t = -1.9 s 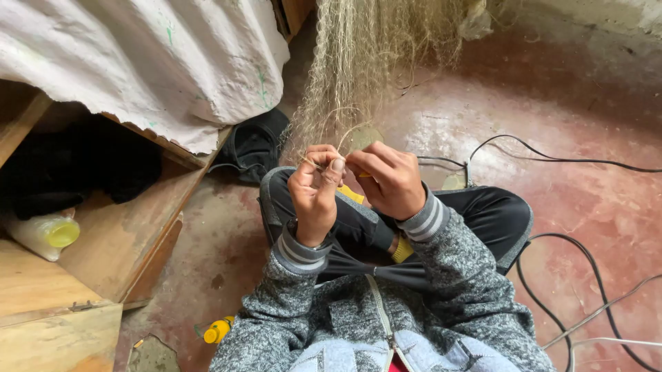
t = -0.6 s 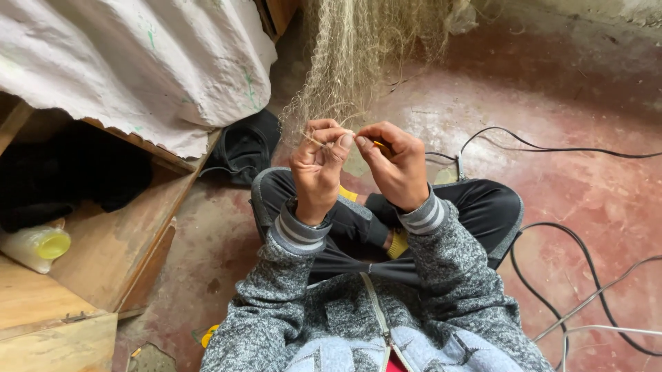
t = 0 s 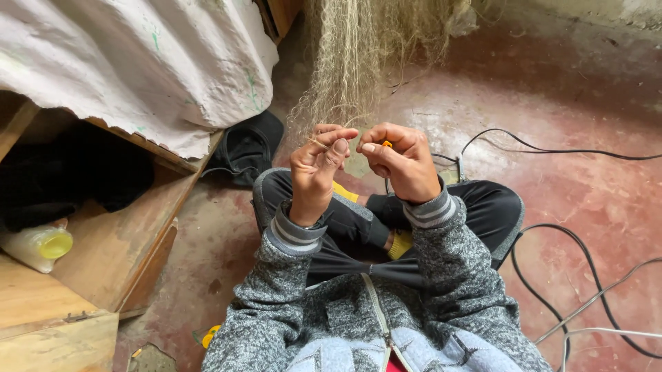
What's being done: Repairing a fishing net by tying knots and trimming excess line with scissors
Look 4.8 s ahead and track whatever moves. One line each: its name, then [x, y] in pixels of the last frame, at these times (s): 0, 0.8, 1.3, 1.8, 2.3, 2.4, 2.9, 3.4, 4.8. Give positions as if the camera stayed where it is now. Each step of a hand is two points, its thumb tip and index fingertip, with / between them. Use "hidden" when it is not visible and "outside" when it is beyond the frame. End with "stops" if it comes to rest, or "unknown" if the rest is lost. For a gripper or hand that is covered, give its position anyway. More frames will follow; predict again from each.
beige fishing net: [348, 60] [349, 60] [352, 56] [355, 50] [358, 43] [360, 43] [357, 39] [350, 34] [317, 20]
yellow netting needle: [388, 146] [389, 148] [379, 178] [372, 204] [373, 217] [375, 216] hidden hidden hidden
left hand: [343, 144]/[352, 132] [344, 137]/[350, 142] [347, 126]/[355, 129] [345, 115]/[354, 120] [346, 101]/[353, 107] [348, 104]/[354, 108] [342, 109]/[349, 115] [334, 107]/[341, 110] [290, 105]/[291, 108]
right hand: [364, 148]/[365, 153] [366, 147]/[367, 153] [371, 165]/[361, 158] [370, 189]/[356, 184] [369, 204]/[355, 200] [372, 203]/[358, 198] [370, 212]/[354, 210] [378, 205]/[360, 204] [357, 161]/[345, 160]

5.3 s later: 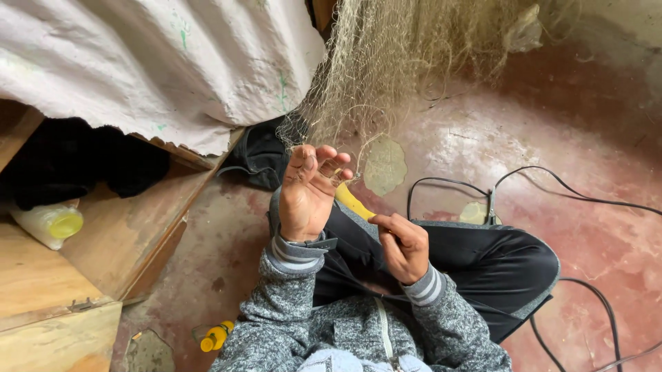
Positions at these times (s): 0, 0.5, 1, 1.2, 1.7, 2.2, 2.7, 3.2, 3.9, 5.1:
beige fishing net: [364, 64] [378, 64] [377, 67] [377, 68] [375, 74] [376, 77] [372, 75] [377, 79] [360, 91] [346, 69]
yellow netting needle: hidden hidden hidden hidden hidden hidden [424, 257] [411, 265] [420, 222] [401, 202]
left hand: [311, 159]/[311, 159] [325, 168]/[316, 153] [333, 175]/[321, 160] [336, 174]/[322, 163] [324, 174]/[318, 166] [322, 193]/[318, 177] [325, 188]/[326, 169] [312, 191]/[316, 189] [299, 208]/[299, 206] [293, 166]/[300, 170]
right hand: [383, 226]/[369, 222] [376, 237]/[361, 236] [374, 242]/[361, 239] [375, 245]/[359, 242] [373, 251]/[357, 247] [387, 256]/[369, 251] [417, 262]/[414, 258] [404, 268]/[399, 265] [416, 215]/[398, 203] [402, 206]/[392, 203]

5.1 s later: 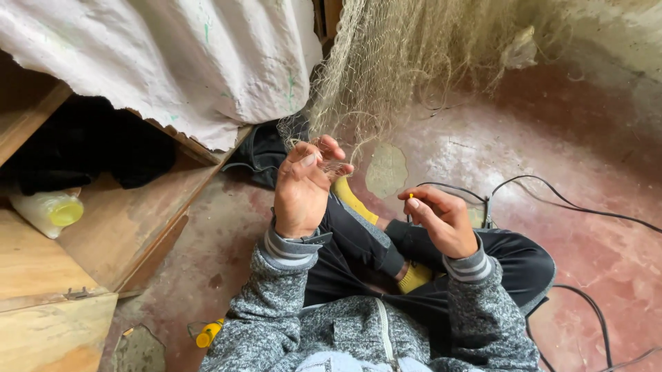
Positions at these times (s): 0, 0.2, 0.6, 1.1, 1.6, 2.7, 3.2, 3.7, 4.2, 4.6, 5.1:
beige fishing net: [370, 64] [375, 65] [382, 70] [375, 72] [378, 70] [389, 71] [380, 70] [378, 62] [382, 63] [386, 68] [381, 71]
yellow netting needle: [412, 197] [403, 205] [354, 253] [348, 255] [350, 258] [392, 219] [372, 154] [373, 139] [360, 144] [423, 120] [382, 145]
left hand: [313, 154]/[320, 159] [314, 157]/[323, 160] [325, 168]/[328, 173] [330, 174]/[326, 177] [331, 169]/[315, 172] [352, 165]/[351, 160] [347, 163]/[349, 160] [351, 154]/[353, 153] [362, 153]/[364, 156] [360, 156]/[359, 160] [353, 164]/[355, 164]
right hand: [413, 201]/[402, 198] [404, 210]/[393, 207] [346, 258]/[339, 251] [342, 259]/[334, 254] [343, 262]/[335, 257] [395, 227]/[387, 212] [361, 153]/[357, 147] [360, 139]/[363, 123] [361, 142]/[356, 136] [448, 113]/[439, 105] [385, 145]/[377, 148]

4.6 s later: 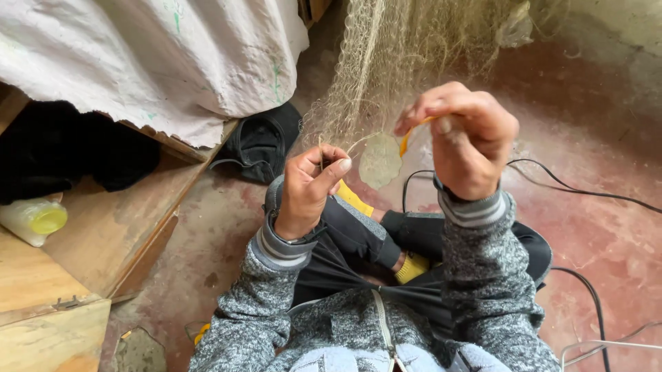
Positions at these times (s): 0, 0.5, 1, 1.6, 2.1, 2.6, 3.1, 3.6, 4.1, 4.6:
beige fishing net: [372, 64] [366, 67] [360, 71] [357, 76] [362, 76] [359, 75] [366, 76] [363, 74] [365, 74] [373, 74]
yellow netting needle: [414, 128] [371, 150] hidden hidden [350, 168] [361, 167] [347, 172] [455, 178] [422, 191] [416, 248]
left hand: [348, 162]/[348, 164] [342, 169]/[343, 169] [340, 170]/[341, 169] [339, 173]/[341, 172] [340, 176]/[342, 176] [340, 180]/[342, 176] [340, 178]/[340, 177] [337, 177]/[336, 172] [323, 172]/[323, 167] [328, 174]/[329, 167]
right hand: [441, 120]/[430, 111] [375, 150]/[365, 153] [369, 153]/[353, 152] [364, 156]/[350, 158] [357, 162]/[344, 164] [351, 170]/[346, 163] [340, 176]/[334, 172] [438, 187]/[439, 187] [398, 192]/[393, 188] [383, 247]/[378, 246]

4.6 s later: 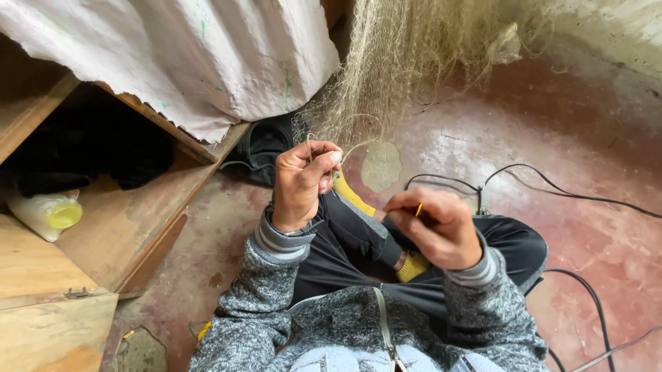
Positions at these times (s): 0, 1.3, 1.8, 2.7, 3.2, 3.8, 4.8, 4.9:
beige fishing net: [379, 64] [392, 55] [413, 55] [433, 49] [396, 49] [376, 45] [377, 50] [377, 52]
yellow netting needle: [419, 211] [370, 226] [378, 224] [395, 239] [423, 269] [455, 327] stops
left hand: [337, 154]/[338, 149] [342, 156]/[347, 155] [364, 155]/[366, 152] [387, 148]/[386, 154] [348, 135]/[360, 139] [333, 130]/[346, 135] [332, 141]/[346, 140] [332, 142]/[346, 141]
right hand: [389, 211]/[384, 209] [371, 232]/[358, 224] [391, 228]/[378, 223] [438, 222]/[426, 219] [455, 215]/[426, 209] [518, 232]/[544, 192] [522, 217]/[531, 208] [531, 218]/[540, 208]

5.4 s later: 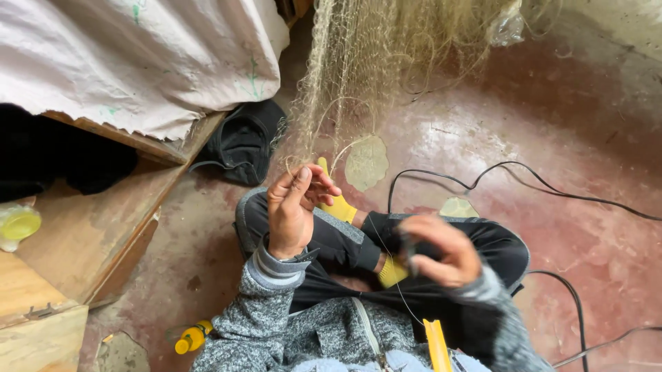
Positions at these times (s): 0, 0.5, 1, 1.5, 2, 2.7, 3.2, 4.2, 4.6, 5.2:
beige fishing net: [350, 66] [342, 74] [347, 72] [346, 71] [348, 75] [347, 80] [346, 83] stops
dark-handled scissors: [408, 251] [360, 218] [364, 216] [361, 220] [388, 223] [366, 235] [367, 227] [361, 232] stops
left hand: [303, 172]/[320, 170] [306, 188]/[324, 188] [308, 188]/[326, 190] [307, 190]/[324, 192] [316, 196]/[332, 198] [307, 203]/[324, 205] [308, 207]/[324, 208] [307, 211]/[324, 213] stops
right hand: [407, 261]/[401, 229] [375, 246]/[358, 218] [379, 244]/[364, 216] [381, 248]/[364, 221] [408, 253]/[390, 227] [389, 263]/[365, 242] [390, 261]/[366, 235] [385, 264]/[363, 239] stops

